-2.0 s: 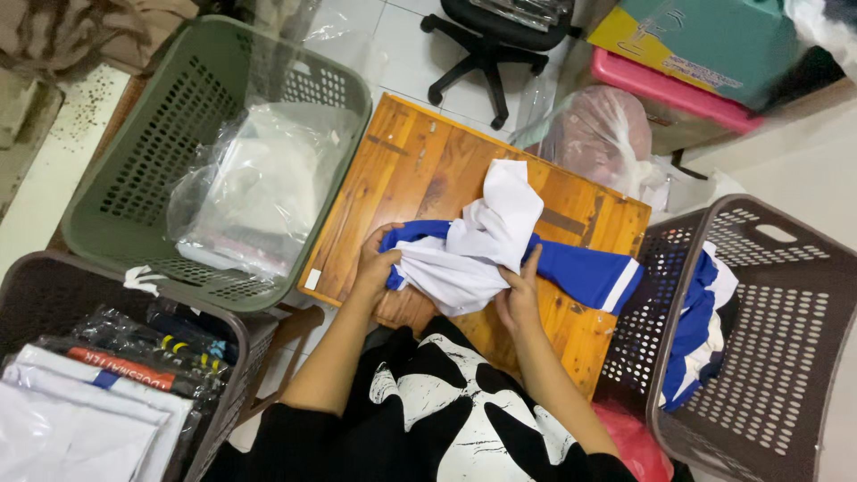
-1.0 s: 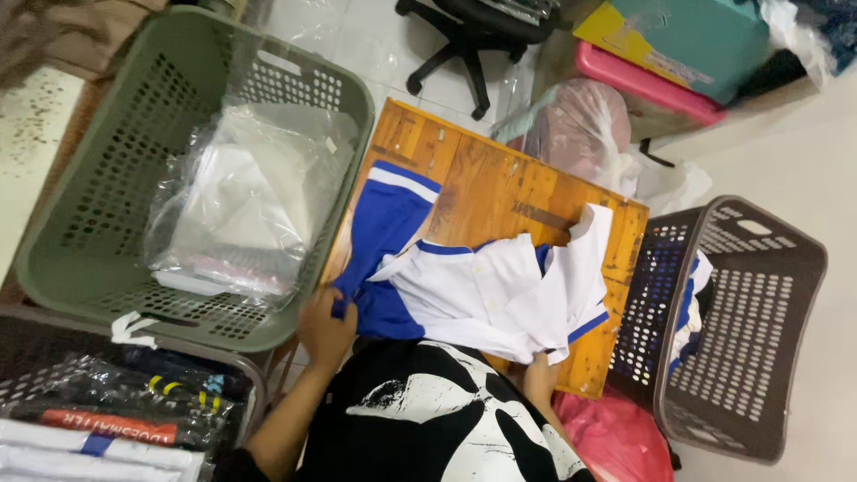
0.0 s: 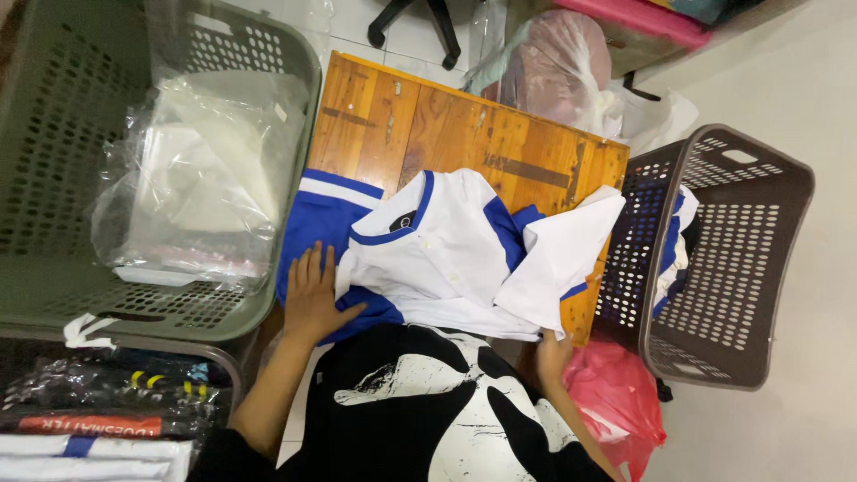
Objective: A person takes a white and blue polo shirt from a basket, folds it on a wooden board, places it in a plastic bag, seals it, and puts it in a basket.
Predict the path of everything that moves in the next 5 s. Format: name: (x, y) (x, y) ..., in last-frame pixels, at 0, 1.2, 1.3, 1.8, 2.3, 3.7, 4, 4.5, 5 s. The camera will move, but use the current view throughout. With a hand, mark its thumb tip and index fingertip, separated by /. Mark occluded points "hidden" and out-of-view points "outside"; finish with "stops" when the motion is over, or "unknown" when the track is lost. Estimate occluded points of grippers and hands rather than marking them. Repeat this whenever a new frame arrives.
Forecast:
white and blue polo shirt: (449, 268) (404, 197) (418, 161) (471, 216) (459, 224) (460, 225) (465, 225) (464, 223) (450, 272)
left hand: (366, 308)/(332, 251) (317, 243)/(340, 198) (287, 223)/(287, 163) (296, 308)/(287, 271) (270, 284)/(271, 308) (303, 358)/(324, 321) (278, 325)/(316, 292) (285, 294)/(299, 287) (257, 305)/(268, 313)
right hand: (546, 326)/(555, 319) (512, 180)/(513, 147) (564, 157)/(581, 137) (574, 333)/(579, 331) (585, 361)/(584, 362) (548, 353)/(541, 331) (542, 354)/(551, 331) (563, 350)/(553, 339) (590, 366)/(576, 367)

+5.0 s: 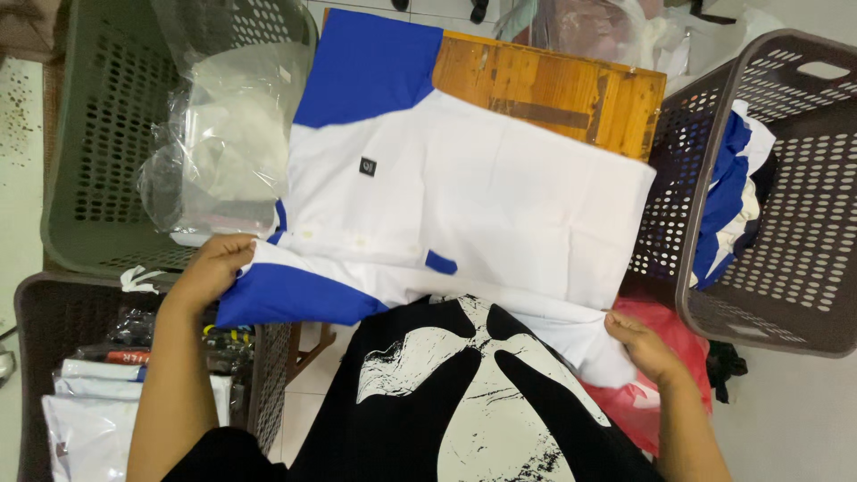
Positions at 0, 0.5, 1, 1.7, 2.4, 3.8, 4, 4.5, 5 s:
white and blue polo shirt: (449, 221) (438, 210) (465, 140) (466, 120) (471, 150) (478, 122) (476, 151) (478, 163) (513, 28)
left hand: (261, 253)/(271, 260) (271, 164)/(282, 176) (329, 135)/(328, 130) (273, 90)/(266, 85) (317, 223)/(311, 187) (338, 156)/(314, 145) (345, 222)/(336, 217) (320, 214)/(322, 197) outside
right hand: (612, 319)/(598, 321) (644, 234)/(644, 252) (603, 208)/(627, 189) (661, 187)/(674, 184) (589, 277)/(601, 247) (648, 209)/(652, 210) (630, 244)/(630, 248) (633, 289)/(623, 291) (812, 157)/(811, 123)

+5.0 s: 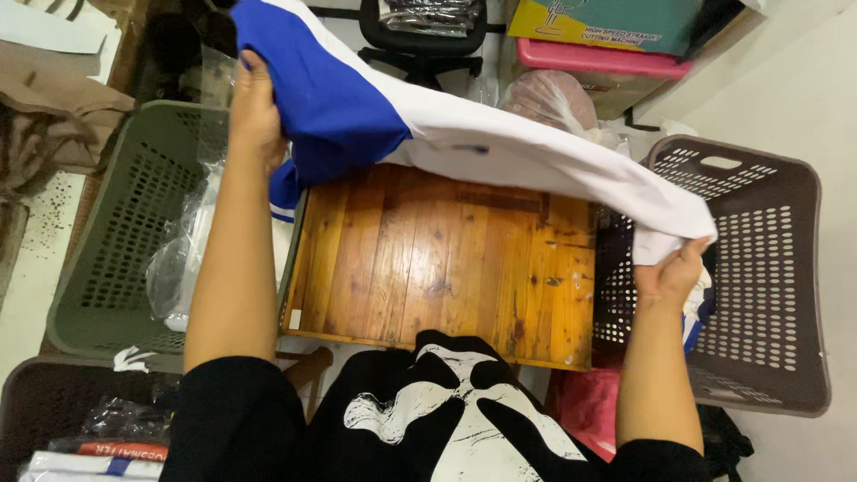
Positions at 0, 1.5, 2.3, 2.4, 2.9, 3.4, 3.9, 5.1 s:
white and blue polo shirt: (455, 141) (441, 259) (403, 222) (400, 221) (408, 222) (432, 240) (448, 237) (443, 226)
left hand: (245, 47)/(269, 33) (339, 300)/(321, 275) (350, 274)/(336, 241) (349, 274)/(337, 242) (350, 274)/(337, 242) (344, 276)/(323, 255) (394, 165)/(393, 138) (386, 256)/(375, 229)
right hand: (705, 224)/(697, 199) (557, 305)/(563, 291) (325, 177)/(321, 170) (344, 134)/(344, 125) (421, 159)/(421, 144) (544, 215)/(554, 195) (570, 168)/(567, 163) (530, 281)/(548, 258)

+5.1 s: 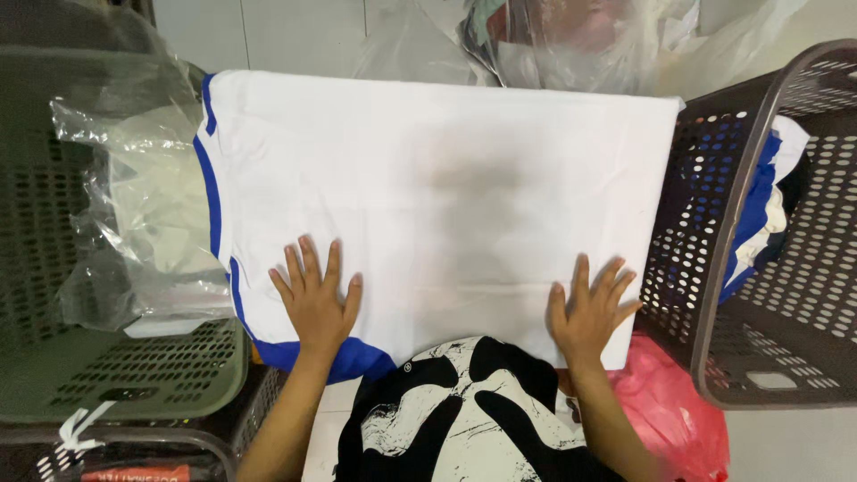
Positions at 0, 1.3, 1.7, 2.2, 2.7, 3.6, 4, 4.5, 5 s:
white and blue polo shirt: (435, 221) (423, 251) (412, 266) (427, 266) (435, 266) (446, 238) (447, 232) (443, 248) (434, 259)
left hand: (358, 277)/(337, 243) (248, 331)/(236, 333) (200, 368)/(195, 373) (216, 380)/(210, 387) outside (263, 354)/(257, 347) (272, 347)/(262, 345) (252, 376)/(256, 382) (265, 383)/(229, 368)
right hand: (556, 288)/(583, 256) (557, 358)/(584, 328) (547, 372)/(567, 340) (592, 365)/(631, 342) (595, 355)/(635, 335) (645, 341)/(659, 330) (638, 340)/(639, 338) (643, 348)/(672, 341) (633, 356)/(640, 346)

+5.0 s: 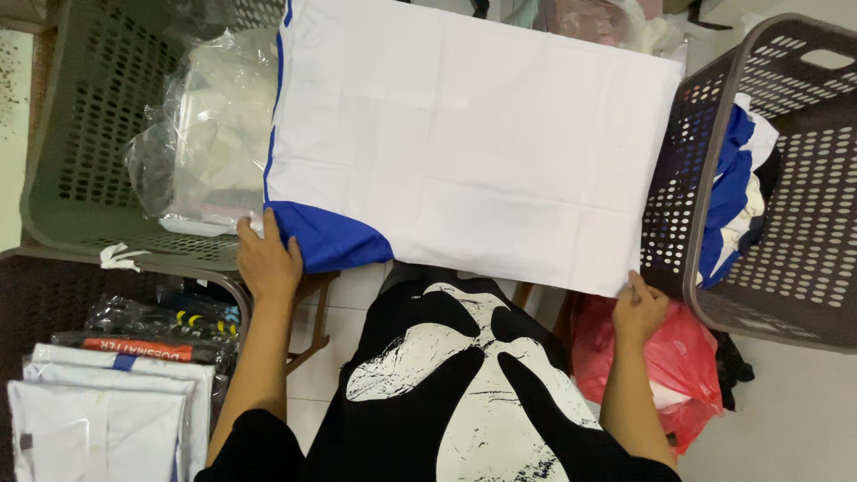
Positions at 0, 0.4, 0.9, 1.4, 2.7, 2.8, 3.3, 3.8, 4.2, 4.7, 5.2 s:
white and blue polo shirt: (462, 150) (463, 146) (456, 155) (453, 152) (474, 111) (473, 112) (470, 128) (480, 132) (479, 117) (476, 125) (490, 116)
left hand: (293, 241)/(268, 211) (342, 262)/(351, 226) (297, 280)/(317, 239) (282, 278)/(302, 269) (417, 191)/(423, 174) (437, 213)/(445, 184) (422, 236)/(427, 204) (339, 249)/(303, 235) (337, 242)/(332, 241) (335, 242)/(328, 246) outside
right hand: (628, 286)/(635, 274) (592, 297)/(583, 266) (608, 330)/(593, 293) (636, 326)/(618, 299) (589, 203)/(619, 180) (575, 210)/(601, 188) (568, 228)/(593, 209) (575, 230)/(603, 209) stops

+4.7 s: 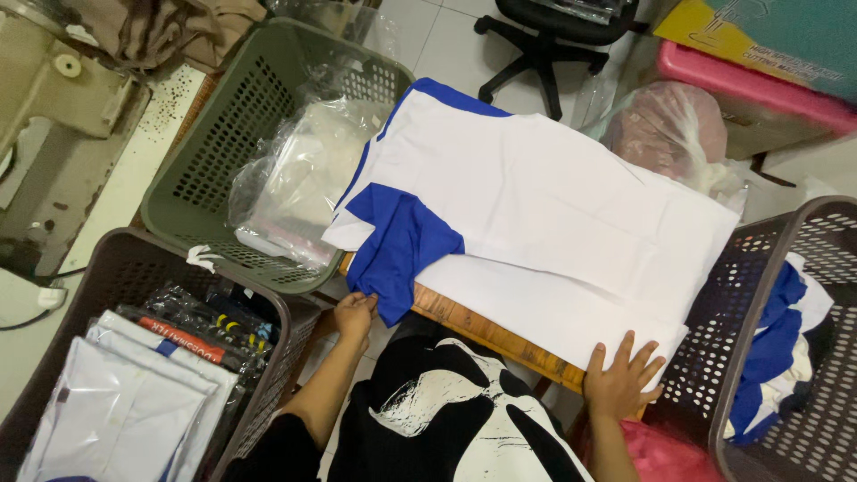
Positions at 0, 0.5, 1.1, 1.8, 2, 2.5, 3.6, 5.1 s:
white and blue polo shirt: (529, 228) (545, 230) (528, 225) (517, 221) (507, 212) (483, 197) (475, 192) (471, 194)
left hand: (375, 295)/(368, 297) (414, 90)/(433, 96) (348, 243)/(336, 229) (336, 230)/(320, 230) (339, 233)/(323, 225) (337, 234)/(333, 226) stops
right hand: (602, 347)/(632, 334) (603, 348)/(633, 334) (601, 347)/(632, 336) (589, 335)/(605, 326) (464, 277)/(462, 273) (391, 234)/(391, 231) stops

